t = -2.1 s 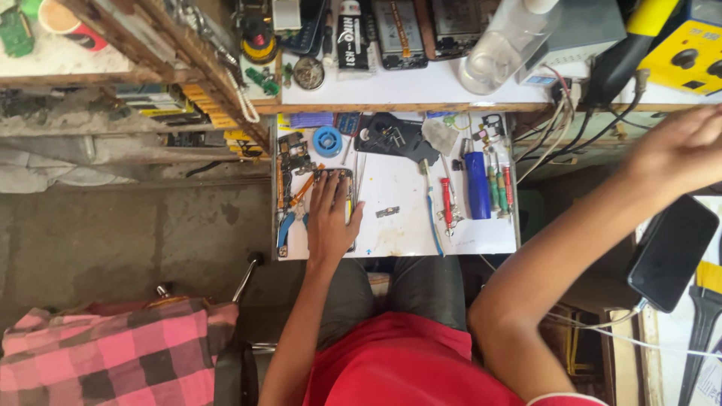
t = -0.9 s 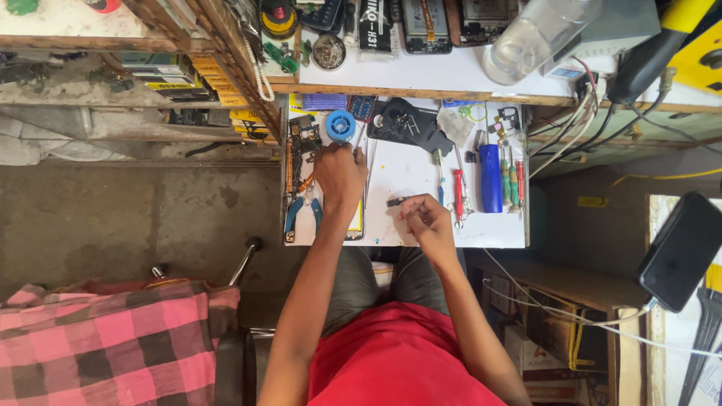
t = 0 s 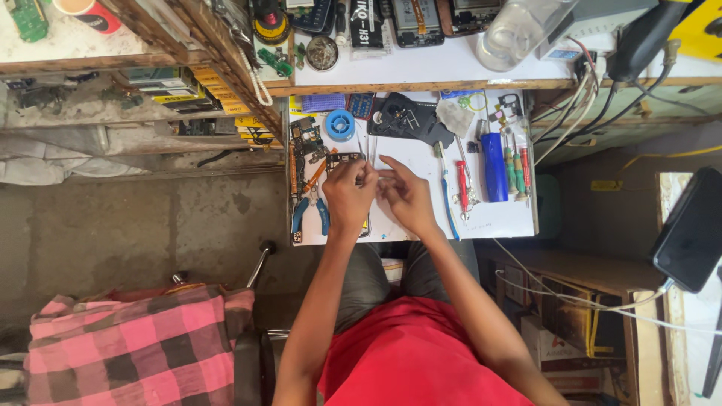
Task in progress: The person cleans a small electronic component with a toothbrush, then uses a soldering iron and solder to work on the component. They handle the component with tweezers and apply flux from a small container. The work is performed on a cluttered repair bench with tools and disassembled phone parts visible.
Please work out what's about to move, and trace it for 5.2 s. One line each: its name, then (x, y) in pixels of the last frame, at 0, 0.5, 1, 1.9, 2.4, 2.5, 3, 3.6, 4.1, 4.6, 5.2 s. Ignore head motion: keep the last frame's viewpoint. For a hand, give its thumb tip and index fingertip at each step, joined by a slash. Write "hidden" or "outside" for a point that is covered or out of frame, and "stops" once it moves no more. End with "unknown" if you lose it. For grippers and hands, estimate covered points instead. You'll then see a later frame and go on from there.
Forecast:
small round flux tin: (322, 53) (322, 53) (322, 53) (345, 90) (387, 170) (393, 175) (390, 174) (384, 166) (388, 168) stops
thin metal applicator tool: (364, 153) (378, 173) (430, 151) (452, 161) (432, 173) (431, 175) (426, 179) (426, 173) (420, 181) (423, 174) (423, 176)
left hand: (368, 166)/(366, 164) (378, 178)/(374, 173) (338, 90)/(306, 58) (360, 106)/(323, 77) (397, 183)/(375, 155) (400, 186)/(380, 159) (400, 186)/(380, 158) (394, 179)/(372, 151) (396, 182)/(376, 153) stops
right hand: (385, 183)/(377, 152) (378, 174)/(369, 159) (443, 164)/(436, 151) (481, 166)/(470, 160) (455, 180)/(448, 171) (444, 183)/(438, 173) (430, 186)/(426, 176) (439, 179)/(432, 170) (429, 185)/(422, 176) (431, 180)/(425, 170) (432, 180)/(424, 172)

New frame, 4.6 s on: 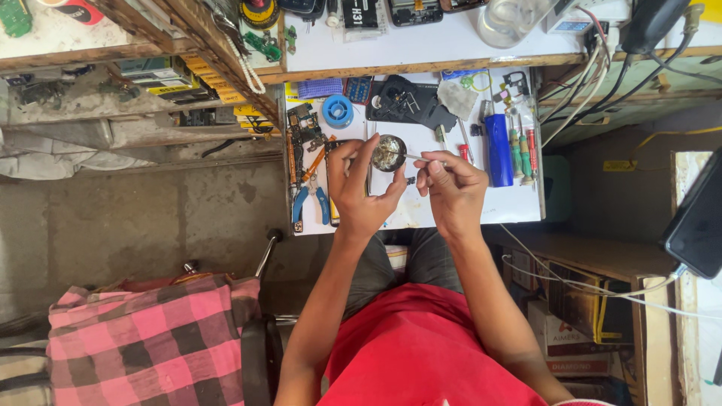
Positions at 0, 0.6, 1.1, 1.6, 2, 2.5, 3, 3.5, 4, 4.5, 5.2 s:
small round flux tin: (388, 152) (390, 154) (390, 157) (389, 157) (363, 130) (313, 49) (313, 47) (313, 47) (313, 47) hidden hidden
thin metal applicator tool: (425, 159) (425, 161) (424, 159) (423, 170) (435, 160) (454, 161) (471, 167) (456, 191) (431, 195) stops
left hand: (398, 167)/(375, 137) (399, 167)/(378, 138) (399, 170)/(378, 141) (396, 171)/(378, 141) (380, 141)/(349, 115) (331, 64)/(293, 43) (377, 147)/(370, 133) (394, 194)/(391, 184) (398, 192)/(393, 188) (396, 190)/(396, 184) (396, 191)/(396, 183)
right hand: (434, 165)/(427, 154) (435, 165)/(426, 157) (434, 167)/(428, 156) (430, 175)/(424, 168) (456, 165)/(447, 157) (474, 168)/(465, 161) (490, 174)/(482, 167) (473, 196)/(465, 189) (442, 203)/(436, 196) stops

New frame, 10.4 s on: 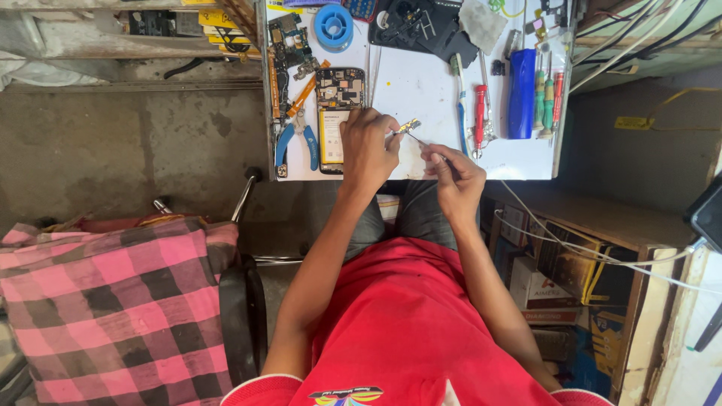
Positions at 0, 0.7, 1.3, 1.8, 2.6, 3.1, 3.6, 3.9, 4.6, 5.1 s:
right hand: (435, 155)/(431, 145) (436, 151)/(432, 142) (438, 146)/(433, 140) (438, 146)/(433, 141) (438, 145)/(433, 139) (437, 148)/(433, 140) (439, 142)/(432, 140) (439, 140)/(434, 137) (436, 149)/(431, 138) (436, 149)/(431, 140)

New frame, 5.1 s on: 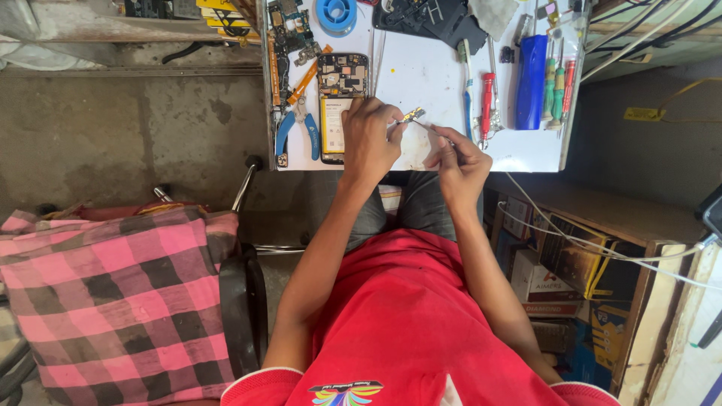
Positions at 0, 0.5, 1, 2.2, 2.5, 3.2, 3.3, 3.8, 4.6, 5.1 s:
right hand: (440, 139)/(435, 130) (441, 140)/(436, 132) (441, 137)/(436, 131) (448, 138)/(444, 134) (451, 136)/(447, 131) (452, 135)/(448, 130) (451, 135)/(448, 130) (454, 134)/(449, 129) (446, 134)/(442, 130) (446, 134)/(440, 130)

